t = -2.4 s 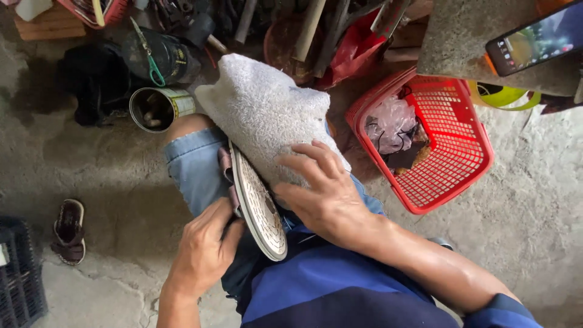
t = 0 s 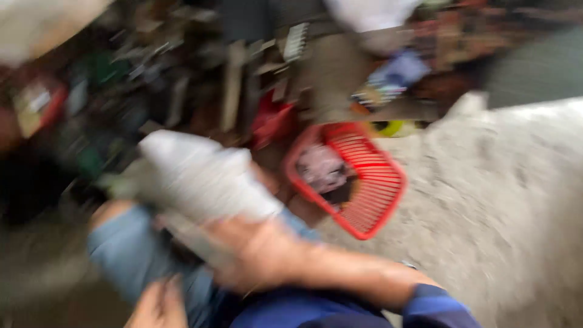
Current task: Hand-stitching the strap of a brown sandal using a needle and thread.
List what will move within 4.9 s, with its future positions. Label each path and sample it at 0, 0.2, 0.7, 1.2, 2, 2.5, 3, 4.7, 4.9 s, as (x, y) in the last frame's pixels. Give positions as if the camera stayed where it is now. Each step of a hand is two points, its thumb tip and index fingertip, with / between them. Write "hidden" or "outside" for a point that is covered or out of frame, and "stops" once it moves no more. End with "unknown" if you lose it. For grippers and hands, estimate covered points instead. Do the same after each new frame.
brown sandal with white sole: (193, 241) (205, 231) (207, 228) (208, 227) (206, 228) (206, 228) (207, 229) hidden (197, 262)
stitching awl needle: hidden (195, 256) (187, 251) (183, 240) (204, 239) (207, 240) (215, 234) hidden hidden
left hand: (178, 282)/(177, 278) (195, 271)/(197, 278) (190, 263)/(204, 274) (176, 245)/(181, 223) (192, 252)/(187, 244) (206, 242)/(203, 266) (208, 237)/(201, 237) unknown
right hand: (220, 260)/(209, 233) (239, 224)/(256, 226) (248, 210)/(266, 226) (249, 211)/(264, 225) (246, 212)/(260, 227) (244, 214)/(259, 227) (243, 214)/(257, 226) (260, 211)/(259, 196) (224, 249)/(214, 234)

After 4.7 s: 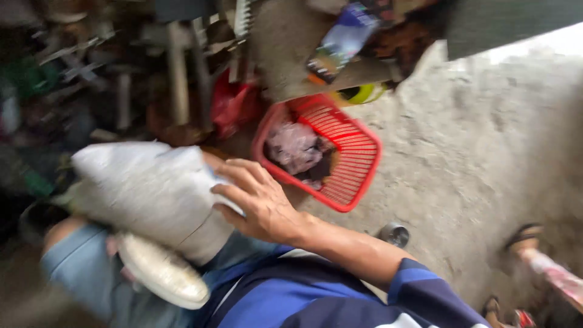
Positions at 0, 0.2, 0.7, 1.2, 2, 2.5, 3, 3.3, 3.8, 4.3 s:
brown sandal with white sole: hidden (166, 267) (159, 259) (165, 237) (175, 232) (165, 246) (167, 244) (166, 246) (169, 236) (165, 240)
stitching awl needle: hidden hidden (156, 304) (185, 258) (179, 271) (174, 281) (187, 276) (186, 269) (170, 245) (162, 239)
right hand: (217, 205)/(212, 190) (184, 253)/(167, 239) (186, 325)/(160, 254) (223, 211)/(237, 222) (227, 193)/(248, 209) (216, 231)/(248, 240) (214, 225)/(246, 233) (212, 235)/(244, 240) (219, 205)/(248, 215) (214, 201)/(246, 213)

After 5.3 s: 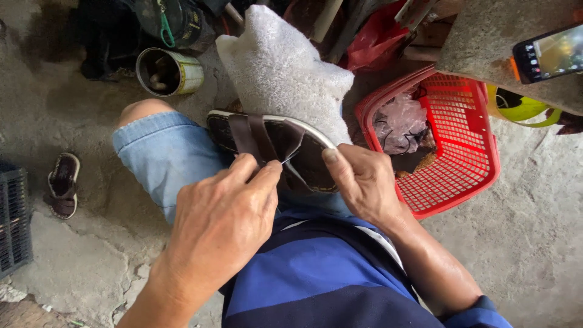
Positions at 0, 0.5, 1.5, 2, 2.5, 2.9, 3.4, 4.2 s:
brown sandal with white sole: (273, 151) (272, 154) (261, 150) (253, 160) (247, 164) (246, 162) (249, 161) (240, 171)
stitching awl needle: (286, 160) (277, 171) hidden hidden (260, 159) (259, 160) (260, 161) (189, 232)
left hand: (271, 187)/(279, 165) (250, 195)/(269, 174) (256, 183)/(268, 164) (250, 185)/(253, 176) (236, 181)/(228, 188) (237, 181)/(228, 185) (244, 183)/(227, 186) (211, 227)/(190, 246)
right hand: (331, 154)/(353, 179) (299, 186)/(306, 177) (290, 186)/(297, 171) (272, 199)/(281, 182) (342, 128)/(343, 122) (278, 181)/(277, 179) (276, 171)/(265, 161) (281, 189)/(273, 182)

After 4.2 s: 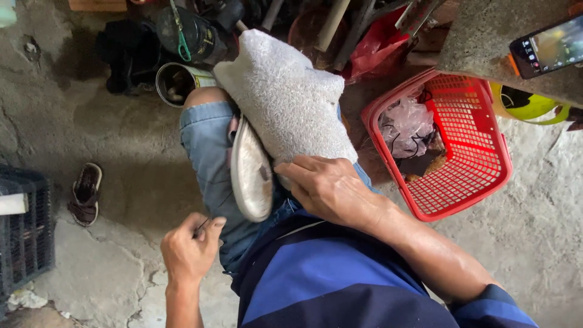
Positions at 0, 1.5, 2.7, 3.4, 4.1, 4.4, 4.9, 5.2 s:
brown sandal with white sole: (250, 169) (256, 152) (251, 151) (242, 163) (258, 156) (247, 161) (245, 160) (253, 159)
stitching awl needle: (201, 227) (255, 175) (255, 172) (234, 226) (249, 196) (260, 204) (279, 219) (292, 216)
left hand: (222, 222)/(202, 241) (252, 182)/(242, 160) (255, 184)/(261, 179) (251, 222)/(264, 221) (244, 199)/(235, 180) (261, 205)/(270, 194) (266, 203)/(276, 188) (274, 203)/(287, 185)
right hand: (287, 180)/(280, 174) (290, 202)/(286, 198) (269, 186)/(278, 186) (243, 327)/(235, 309) (302, 173)/(289, 168) (402, 137)/(396, 140) (292, 212)/(284, 165) (310, 203)/(339, 209)

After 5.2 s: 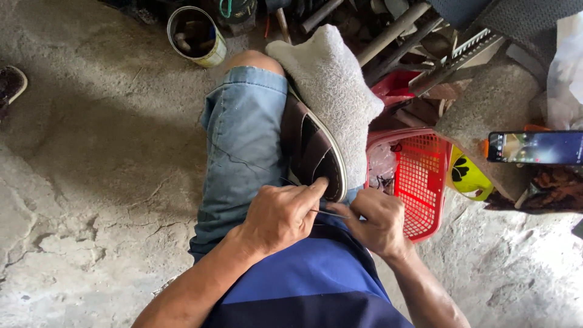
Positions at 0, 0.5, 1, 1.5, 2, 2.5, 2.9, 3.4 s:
brown sandal with white sole: (313, 146) (325, 140) (327, 143) (341, 143) (337, 137) (335, 137) (336, 137) (337, 145)
stitching awl needle: (324, 212) (308, 209) (337, 165) (353, 154) (368, 148) (365, 146) (366, 147) (351, 153)
left hand: (307, 195)/(330, 182) (303, 188)/(322, 181) (316, 200)/(330, 172) (330, 183)/(346, 159) (347, 174)/(361, 153) (343, 174)/(359, 150) (346, 173)/(360, 150) (319, 169)/(353, 154)
right hand: (332, 205)/(358, 219) (352, 184)/(352, 195) (356, 168)/(358, 181) (366, 165)/(374, 194) (365, 158)/(365, 187) (363, 159)/(365, 188) (365, 159)/(366, 190) (350, 178)/(351, 170)

